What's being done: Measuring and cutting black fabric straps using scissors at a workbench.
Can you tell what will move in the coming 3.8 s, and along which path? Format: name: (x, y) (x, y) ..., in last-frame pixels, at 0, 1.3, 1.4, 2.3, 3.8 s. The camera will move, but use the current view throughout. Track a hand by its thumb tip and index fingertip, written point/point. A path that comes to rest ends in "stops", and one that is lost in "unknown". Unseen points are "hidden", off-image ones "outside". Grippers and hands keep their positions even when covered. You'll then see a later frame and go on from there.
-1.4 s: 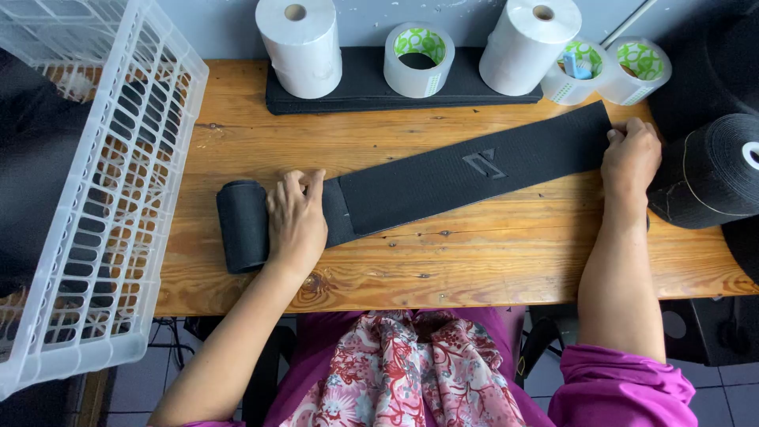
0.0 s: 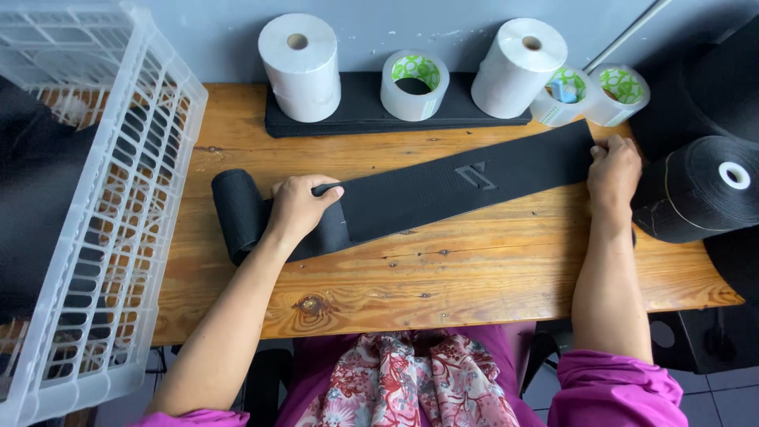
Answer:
black fabric roll: (240, 215) (238, 218) (240, 218) (248, 220) (208, 265)
black strap with logo: (470, 180) (453, 176) (455, 176) (462, 178) (486, 200)
left hand: (340, 188)/(338, 184) (335, 190)/(336, 182) (337, 190)/(337, 182) (343, 193)/(343, 186) (299, 240)/(302, 227)
right hand: (596, 149)/(598, 147) (598, 150)/(600, 144) (598, 149)/(599, 144) (595, 154)/(606, 151) (372, 275)/(365, 235)

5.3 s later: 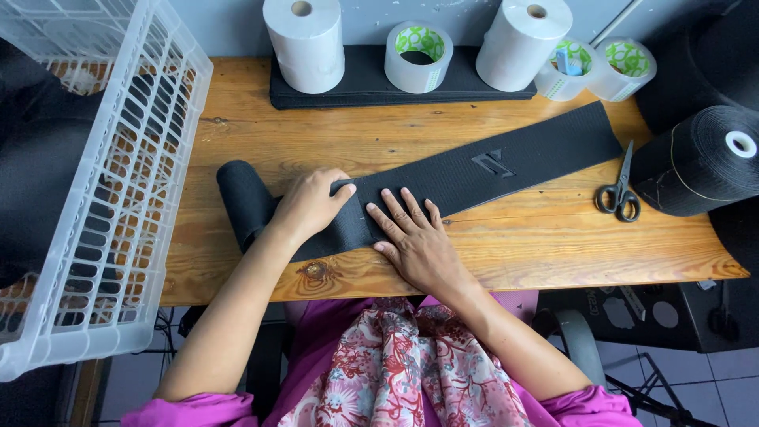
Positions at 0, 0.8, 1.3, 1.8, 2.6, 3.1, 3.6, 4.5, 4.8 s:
black fabric roll: (245, 203) (193, 247) (243, 195) (248, 194) (250, 193) (250, 194) (251, 194) (245, 193) (244, 193)
left hand: (350, 188)/(351, 185) (266, 208)/(267, 183) (354, 177)/(354, 176) (364, 177)/(363, 176) (362, 180)/(364, 179) (362, 179)/(364, 178) (363, 181)/(365, 177) (359, 177)/(358, 173) (358, 176)/(358, 172)
right hand: (374, 247)/(368, 207) (374, 248)/(371, 206) (381, 243)/(380, 199) (378, 243)/(377, 200) (380, 243)/(376, 202) (368, 218)/(375, 210) (403, 298)/(412, 299) (491, 195)/(505, 164) (490, 194)/(504, 164)

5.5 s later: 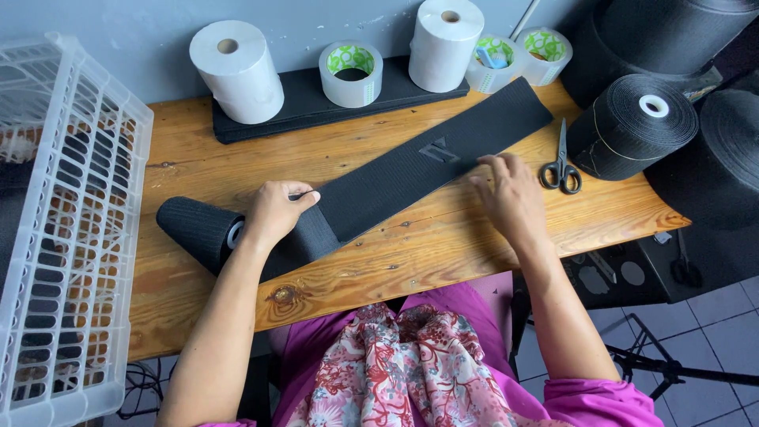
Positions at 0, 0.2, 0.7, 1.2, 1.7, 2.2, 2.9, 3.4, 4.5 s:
black-handled scissors: (561, 165) (561, 154) (541, 175) (535, 196) (534, 211) (383, 304) (364, 292) (365, 281) (355, 281)
right hand: (472, 179)/(481, 159) (528, 175)/(540, 168) (526, 195)/(552, 184) (542, 216)/(570, 208) (536, 242)/(519, 236) (410, 326)/(403, 349) (381, 310)/(380, 329) (371, 291)/(384, 321) (374, 294)/(378, 324)

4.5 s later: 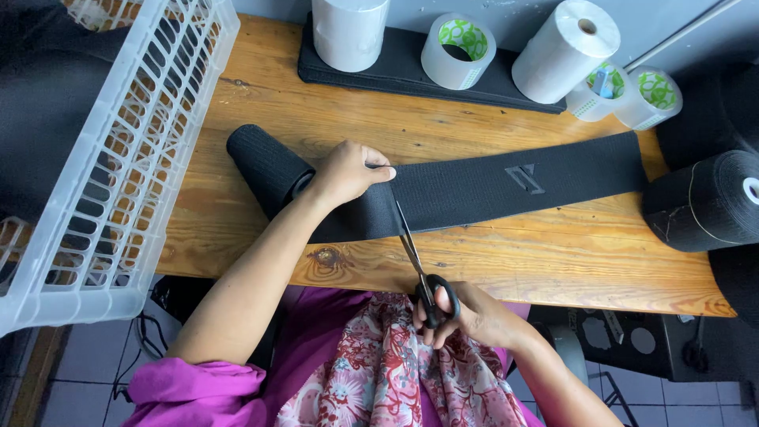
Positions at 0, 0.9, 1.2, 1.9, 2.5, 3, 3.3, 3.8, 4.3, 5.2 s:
black-handled scissors: (422, 273) (417, 267) (416, 266) (418, 267) (416, 269) (416, 263) (415, 257) (415, 256) (415, 259) (417, 252)
right hand: (442, 294)/(421, 320) (428, 287)/(419, 315) (427, 285)/(420, 319) (425, 284)/(423, 315) (420, 284)/(419, 320) (425, 275)/(421, 309) (424, 269)/(416, 304) (422, 270)/(419, 305) (421, 274)/(419, 307) (423, 266)/(425, 298)

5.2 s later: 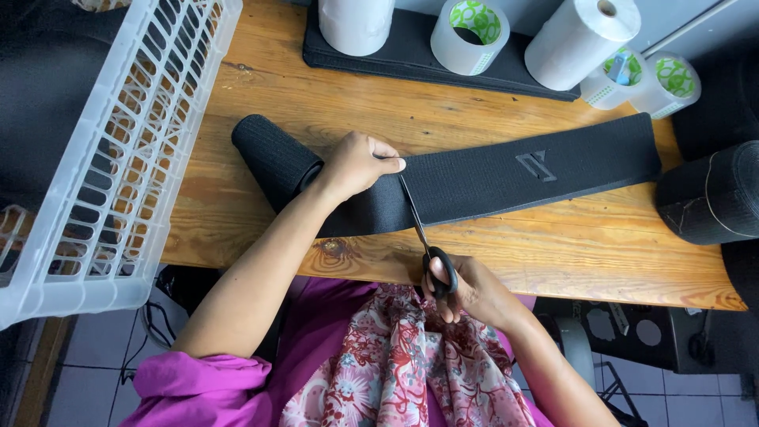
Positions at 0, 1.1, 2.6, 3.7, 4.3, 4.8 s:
black-handled scissors: (426, 244) (423, 242) (419, 239) (420, 239) (419, 233) (416, 226)
right hand: (433, 259)/(433, 290) (429, 257)/(430, 287) (419, 253)/(421, 285) (422, 254)/(422, 285) (423, 249)/(420, 280) (421, 238)/(414, 270)

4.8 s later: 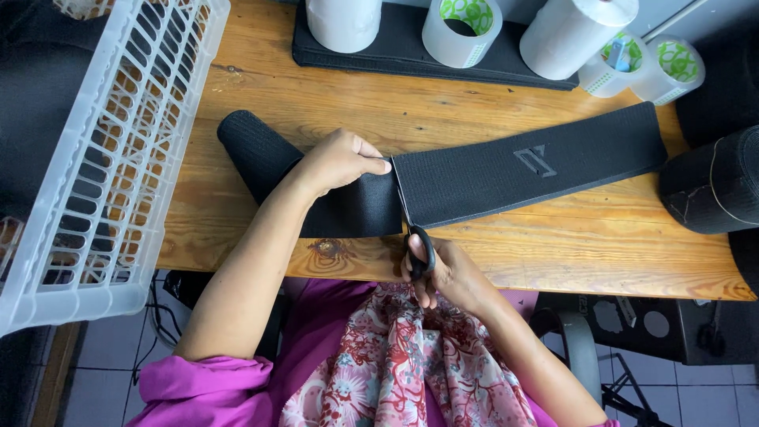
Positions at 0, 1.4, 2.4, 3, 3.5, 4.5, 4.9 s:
left hand: (386, 172)/(385, 170) (386, 176)/(387, 168) (389, 178)/(389, 169) (390, 180)/(390, 173) (392, 179)/(391, 173) (399, 183)/(402, 185) (395, 181)/(399, 186)
right hand: (414, 237)/(409, 270) (408, 236)/(407, 266) (412, 225)/(406, 260) (413, 222)/(404, 258) (412, 223)/(414, 258) (420, 227)/(400, 255) (414, 225)/(402, 252)

